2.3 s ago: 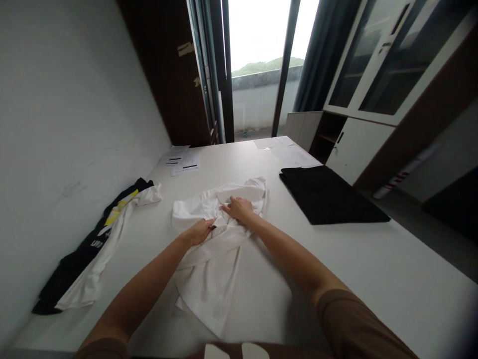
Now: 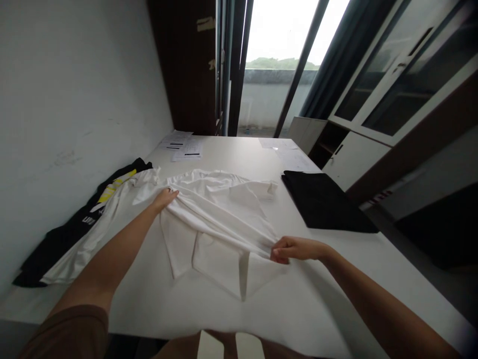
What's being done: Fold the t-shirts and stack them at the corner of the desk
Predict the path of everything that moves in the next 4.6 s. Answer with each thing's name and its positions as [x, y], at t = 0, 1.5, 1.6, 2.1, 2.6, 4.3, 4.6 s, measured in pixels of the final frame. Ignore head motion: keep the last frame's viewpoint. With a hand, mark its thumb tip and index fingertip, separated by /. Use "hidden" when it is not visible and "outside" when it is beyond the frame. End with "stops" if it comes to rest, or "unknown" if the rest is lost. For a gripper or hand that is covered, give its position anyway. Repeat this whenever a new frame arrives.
white t-shirt: [220, 224] [209, 237] [211, 236] [219, 236] [226, 224] [221, 220] [222, 224]
left hand: [179, 191]/[175, 192] [189, 208]/[190, 209] [192, 192]/[194, 193] [205, 185]/[204, 179] [216, 179]/[214, 172] [168, 167]/[162, 171] unknown
right hand: [272, 254]/[281, 266] [258, 183]/[257, 181] [255, 180]/[254, 180] [244, 179]/[247, 177] [256, 162]/[258, 161] [282, 173]/[284, 174] [280, 173]/[283, 175]

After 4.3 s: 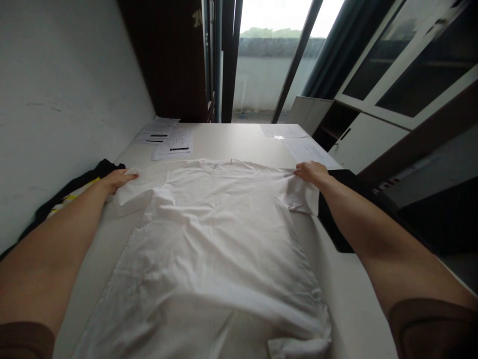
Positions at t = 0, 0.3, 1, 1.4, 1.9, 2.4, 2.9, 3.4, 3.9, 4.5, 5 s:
white t-shirt: [220, 239] [221, 238] [215, 236] [212, 236] [213, 242] [210, 241] [207, 247] [209, 246] [218, 240] [219, 236] [217, 234]
right hand: [295, 172]/[298, 173] [293, 172]/[295, 174] [290, 169]/[295, 166] [293, 183]/[300, 170] [291, 187]/[293, 179] [292, 201]/[292, 198] [302, 198]/[295, 192] [310, 196]/[304, 185] [292, 198]/[289, 189] [287, 198]/[287, 196] [258, 238]/[253, 224]

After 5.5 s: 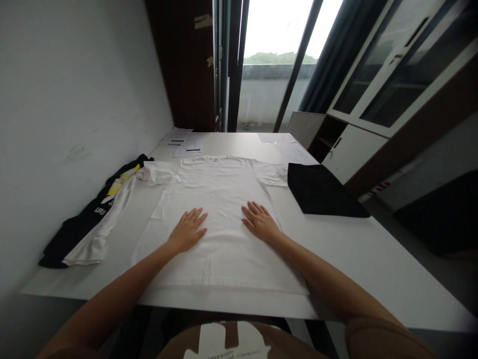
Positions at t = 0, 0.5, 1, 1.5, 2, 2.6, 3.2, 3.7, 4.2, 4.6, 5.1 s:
left hand: [205, 228]/[208, 214] [190, 236]/[192, 220] [206, 227]/[208, 209] [206, 190]/[204, 182] [207, 171]/[202, 166] [214, 164]/[209, 158] [206, 169]/[205, 163] [155, 175]/[149, 171] [151, 174]/[149, 174] [148, 178]/[145, 181] [145, 182]/[143, 184]
right hand: [244, 220]/[243, 207] [247, 233]/[245, 216] [244, 223]/[242, 208] [247, 185]/[249, 179] [238, 172]/[239, 166] [234, 163]/[236, 159] [237, 162]/[237, 159] [269, 170]/[269, 167] [268, 173]/[267, 175] [267, 178]/[267, 181] [266, 179]/[266, 182]

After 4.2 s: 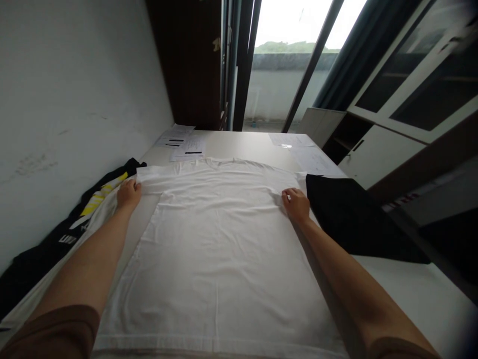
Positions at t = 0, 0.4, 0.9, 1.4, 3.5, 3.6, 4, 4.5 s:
white t-shirt: [223, 229] [220, 227] [217, 226] [221, 227] [197, 238] [197, 237] [199, 237] [201, 235]
left hand: [140, 185]/[138, 184] [136, 190]/[133, 192] [132, 196]/[130, 198] [174, 204]/[176, 200] [248, 319]/[241, 322] [246, 315]/[240, 318] [240, 332]/[241, 327] [246, 346]/[251, 345]
right hand: [285, 190]/[283, 191] [285, 197]/[283, 199] [283, 198]/[281, 200] [307, 192]/[311, 190] [221, 165]/[221, 168] [219, 168]/[219, 171] [211, 179]/[211, 179] [229, 188]/[228, 186]

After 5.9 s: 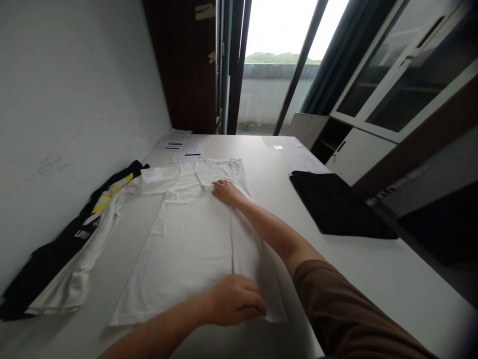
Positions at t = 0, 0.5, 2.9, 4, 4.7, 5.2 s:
white t-shirt: [203, 229] [204, 228] [219, 228] [221, 230] [227, 228] [225, 228]
left hand: [264, 319]/[262, 318] [260, 326]/[259, 320] [225, 164]/[224, 159] [179, 262]/[179, 267] [231, 261]/[230, 264] [206, 188]/[207, 188]
right hand: [213, 192]/[212, 186] [217, 184]/[214, 183] [239, 192]/[237, 188] [230, 179]/[228, 176] [242, 160]/[241, 158] [236, 180]/[235, 177]

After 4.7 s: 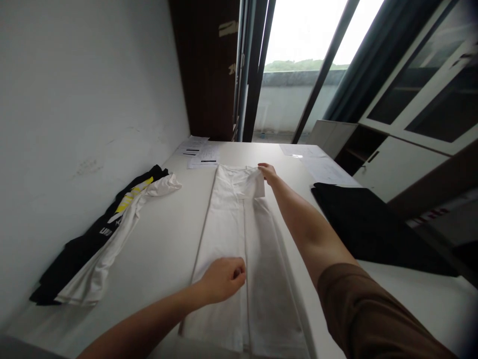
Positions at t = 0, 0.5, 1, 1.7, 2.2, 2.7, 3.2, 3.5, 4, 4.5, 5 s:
white t-shirt: [240, 239] [238, 239] [238, 228] [236, 230] [239, 233] [241, 233] [240, 231] stops
left hand: [244, 277]/[243, 279] [220, 195]/[222, 195] [225, 169]/[228, 164] [223, 172]/[223, 167] [238, 272]/[244, 270] [243, 277]/[245, 276] [257, 307]/[270, 282] [256, 306]/[269, 282] [255, 306]/[267, 284] [255, 305]/[268, 285] [255, 300]/[269, 280]
right hand: [259, 168]/[258, 165] [251, 188]/[250, 186] [254, 187]/[249, 184] [255, 185]/[252, 176] [252, 173]/[250, 169] [257, 177]/[255, 172] [256, 181]/[253, 173] [255, 178]/[257, 174] [226, 183]/[228, 176] [242, 175]/[246, 173] [243, 169]/[243, 169]

